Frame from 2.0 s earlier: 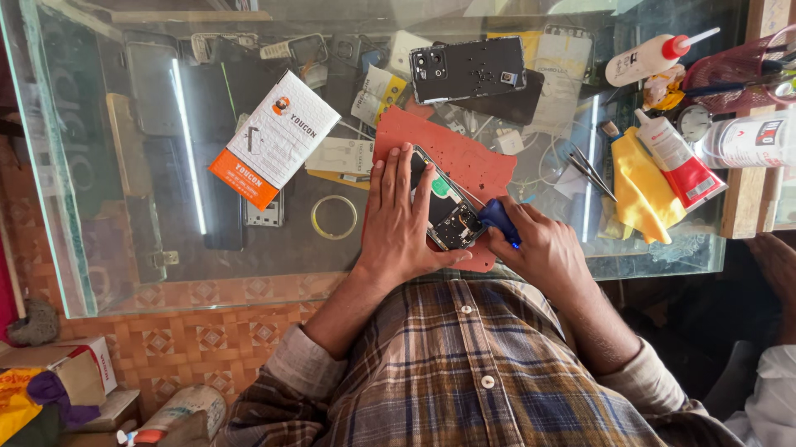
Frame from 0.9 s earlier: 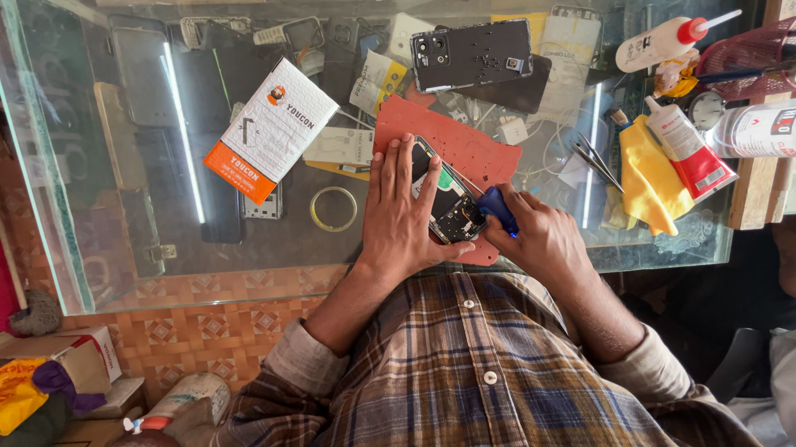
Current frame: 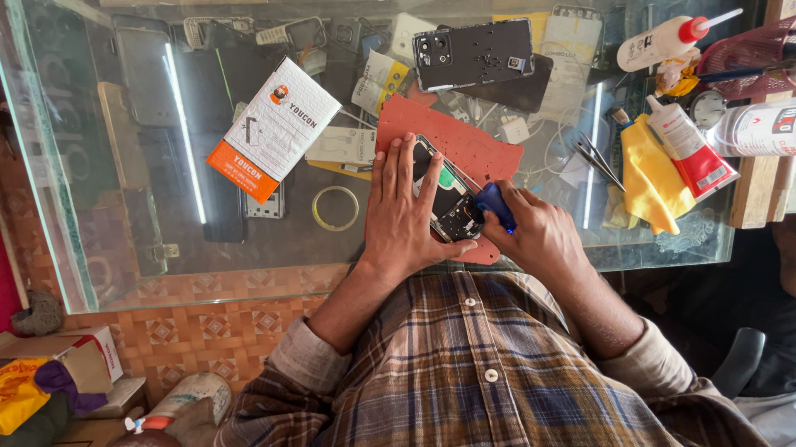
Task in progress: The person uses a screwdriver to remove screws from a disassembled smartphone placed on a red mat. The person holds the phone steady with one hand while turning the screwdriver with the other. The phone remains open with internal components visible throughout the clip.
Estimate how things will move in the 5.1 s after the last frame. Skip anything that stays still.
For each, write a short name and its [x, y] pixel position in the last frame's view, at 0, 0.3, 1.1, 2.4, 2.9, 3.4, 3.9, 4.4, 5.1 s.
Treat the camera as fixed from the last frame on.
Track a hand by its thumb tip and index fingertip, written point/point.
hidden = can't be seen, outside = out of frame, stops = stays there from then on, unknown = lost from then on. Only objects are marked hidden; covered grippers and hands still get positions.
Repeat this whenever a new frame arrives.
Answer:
opened smartphone: [443, 191] [443, 192] [443, 192] [442, 192] [442, 192] [442, 190] [442, 191] [430, 194] [412, 191]
blue-handled screwdriver: [485, 196] [482, 193] [482, 183] [486, 181] [484, 175] [481, 173] [483, 168] [494, 153] [501, 155]
left hand: [477, 242]/[436, 149] [475, 243]/[434, 148] [475, 241]/[431, 146] [476, 241]/[432, 145] [475, 242]/[418, 147] [475, 243]/[423, 146] [472, 242]/[423, 146] [471, 230]/[410, 143] [453, 215]/[399, 147]
right hand: [487, 218]/[501, 186] [486, 215]/[500, 180] [484, 207]/[497, 171] [488, 205]/[500, 168] [488, 199]/[495, 165] [487, 197]/[492, 164] [490, 192]/[493, 156] [506, 178]/[503, 137] [513, 181]/[510, 141]

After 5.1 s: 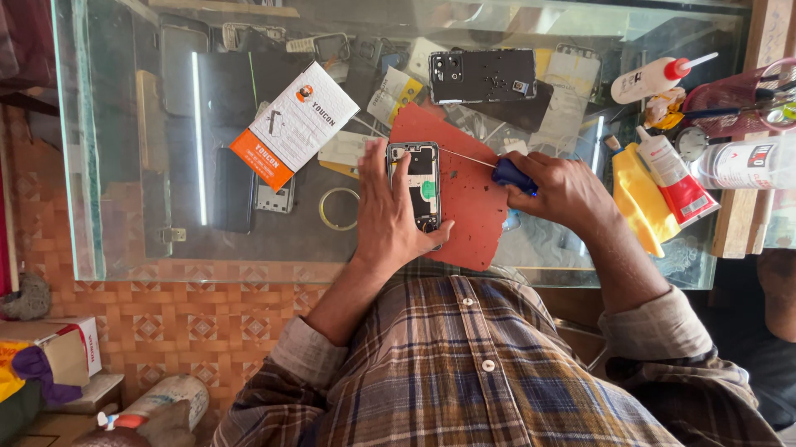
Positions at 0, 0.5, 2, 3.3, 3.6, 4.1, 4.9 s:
opened smartphone: [415, 194] [416, 195] [415, 196] [421, 200] [440, 205] stops
blue-handled screwdriver: [500, 169] [496, 163] [463, 161] [509, 225] [503, 251] [506, 244] [496, 232]
left hand: [452, 220]/[407, 151] [451, 217]/[408, 151] [399, 167]/[374, 132] [432, 204]/[426, 161] [448, 220]/[416, 171] [436, 245]/[428, 169] [436, 246]/[413, 146]
right hand: [510, 193]/[510, 157] [507, 185]/[506, 147] [474, 183]/[473, 145] [511, 247]/[518, 218] [505, 274]/[515, 244] [507, 266]/[519, 234] [496, 253]/[509, 219]

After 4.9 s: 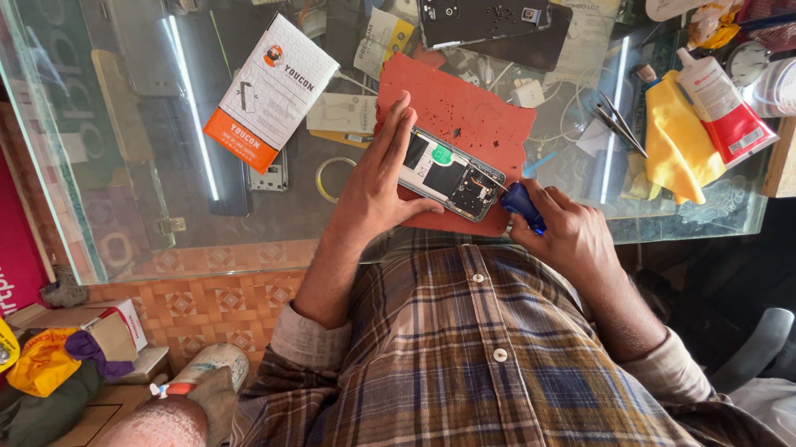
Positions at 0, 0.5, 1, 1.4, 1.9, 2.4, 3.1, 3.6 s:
blue-handled screwdriver: [511, 195] [510, 195] [510, 194] [506, 190] [486, 173] [475, 169] [544, 216] [551, 229]
left hand: [445, 217]/[409, 108] [445, 216]/[409, 108] [445, 218]/[410, 109] [449, 218]/[384, 101] [446, 206]/[402, 114] [444, 203]/[413, 130] [439, 209]/[423, 138] [449, 218]/[467, 181]
right hand: [513, 219]/[525, 180] [512, 219]/[524, 180] [513, 218]/[523, 178] [508, 214]/[520, 174] [489, 194]/[504, 156] [477, 190]/[493, 149] [546, 243]/[560, 209] [553, 256]/[568, 223]

